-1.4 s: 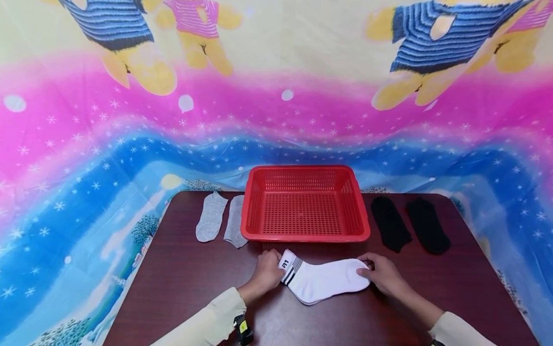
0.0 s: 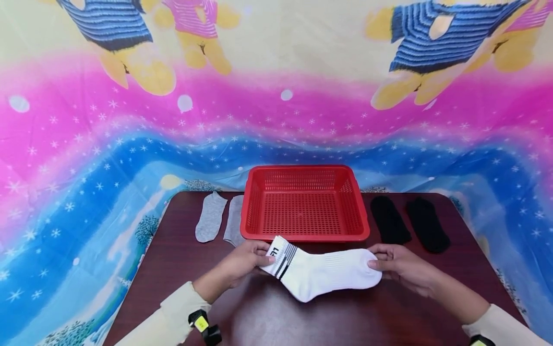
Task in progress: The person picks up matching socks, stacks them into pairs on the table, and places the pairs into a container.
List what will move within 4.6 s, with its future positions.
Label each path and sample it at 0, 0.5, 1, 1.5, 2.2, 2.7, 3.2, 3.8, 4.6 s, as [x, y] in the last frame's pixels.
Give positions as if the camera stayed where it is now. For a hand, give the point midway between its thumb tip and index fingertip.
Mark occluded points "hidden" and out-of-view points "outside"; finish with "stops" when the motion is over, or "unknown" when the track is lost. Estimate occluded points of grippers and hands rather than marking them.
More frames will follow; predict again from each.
pair of white socks with black stripes: [323, 272] [318, 231] [311, 203] [308, 204] [306, 212] stops
left hand: [279, 257] [274, 217] [275, 193] [277, 192] [276, 200] [276, 208] [279, 212] [279, 210] [266, 235]
right hand: [368, 260] [364, 215] [353, 186] [341, 188] [334, 194] [333, 201] [335, 210] [334, 199] [393, 224]

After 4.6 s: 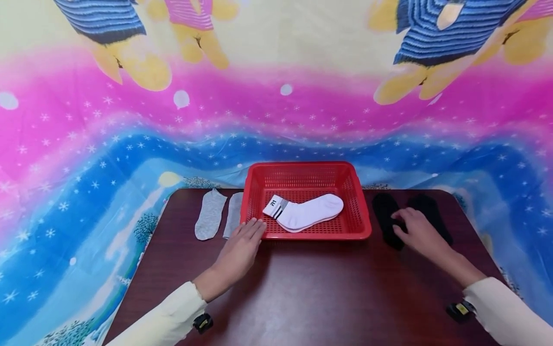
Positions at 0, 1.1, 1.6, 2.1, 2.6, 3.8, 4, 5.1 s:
black ankle sock: [388, 219] [392, 221] [392, 231] [383, 253] [369, 267] [318, 276] stops
left hand: [266, 234] [262, 237] [262, 236] [262, 236] [262, 236] [265, 237] [276, 246] [307, 283]
right hand: [395, 223] [397, 243] [388, 252] [368, 267] [339, 275] [314, 279] [331, 284] [346, 280]

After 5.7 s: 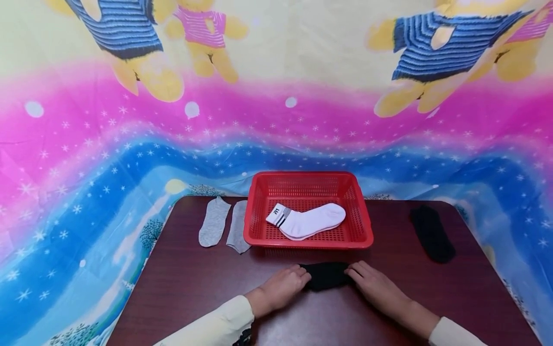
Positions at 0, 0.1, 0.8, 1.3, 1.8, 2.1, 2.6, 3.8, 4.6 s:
left hand: [306, 283] [306, 281] [304, 276] [303, 275] [296, 269] [295, 271] [292, 272] [286, 258] [267, 241]
right hand: [351, 279] [352, 278] [355, 279] [353, 272] [349, 267] [349, 274] [349, 274] [392, 261] [437, 254]

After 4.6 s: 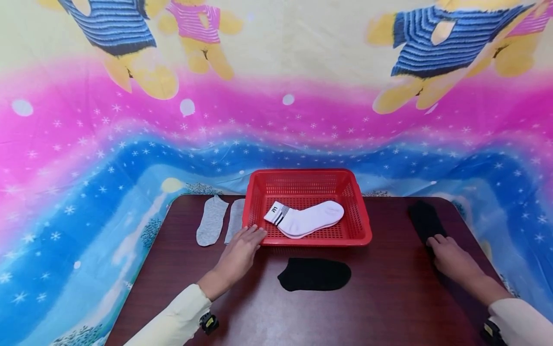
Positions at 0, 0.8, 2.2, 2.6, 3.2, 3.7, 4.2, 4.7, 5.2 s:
black ankle sock: [428, 225] [431, 234] [395, 278] [382, 287] [377, 294] [366, 303] [371, 302] stops
right hand: [435, 251] [432, 252] [373, 300] [357, 313] [355, 317] [376, 287] [386, 273] [388, 276] [390, 277]

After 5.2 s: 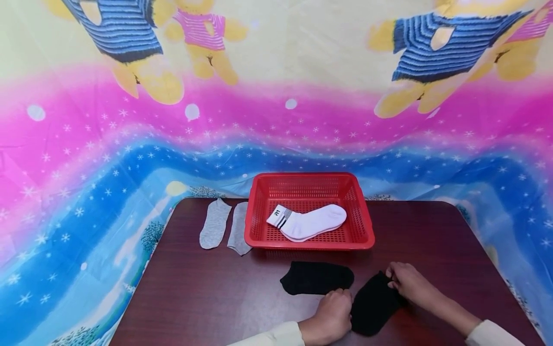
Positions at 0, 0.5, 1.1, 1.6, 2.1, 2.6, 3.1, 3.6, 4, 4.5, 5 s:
black ankle sock: [375, 304] [374, 302] [349, 305] [329, 311] [328, 314] [326, 318] [326, 317] [329, 316] [327, 317] [321, 322] [314, 322]
left hand: [352, 313] [351, 305] [325, 294] [302, 300] [300, 306] [297, 310] [297, 309] [311, 304] [323, 307] [326, 307] [314, 307]
right hand: [393, 281] [391, 284] [375, 299] [361, 304] [359, 311] [356, 315] [356, 315] [356, 313] [340, 310] [322, 305] [319, 307]

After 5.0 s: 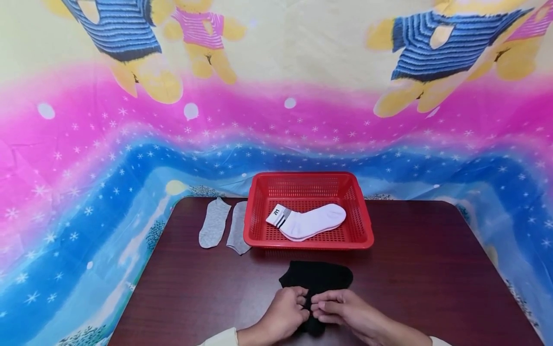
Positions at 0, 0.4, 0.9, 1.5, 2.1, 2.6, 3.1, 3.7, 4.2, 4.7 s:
black ankle sock: [313, 321] [311, 314] [323, 313] [316, 298] [320, 286] [321, 281] [317, 279] stops
left hand: [313, 306] [314, 306] [324, 301] [295, 283] [289, 279] [291, 278] stops
right hand: [318, 305] [327, 295] unknown

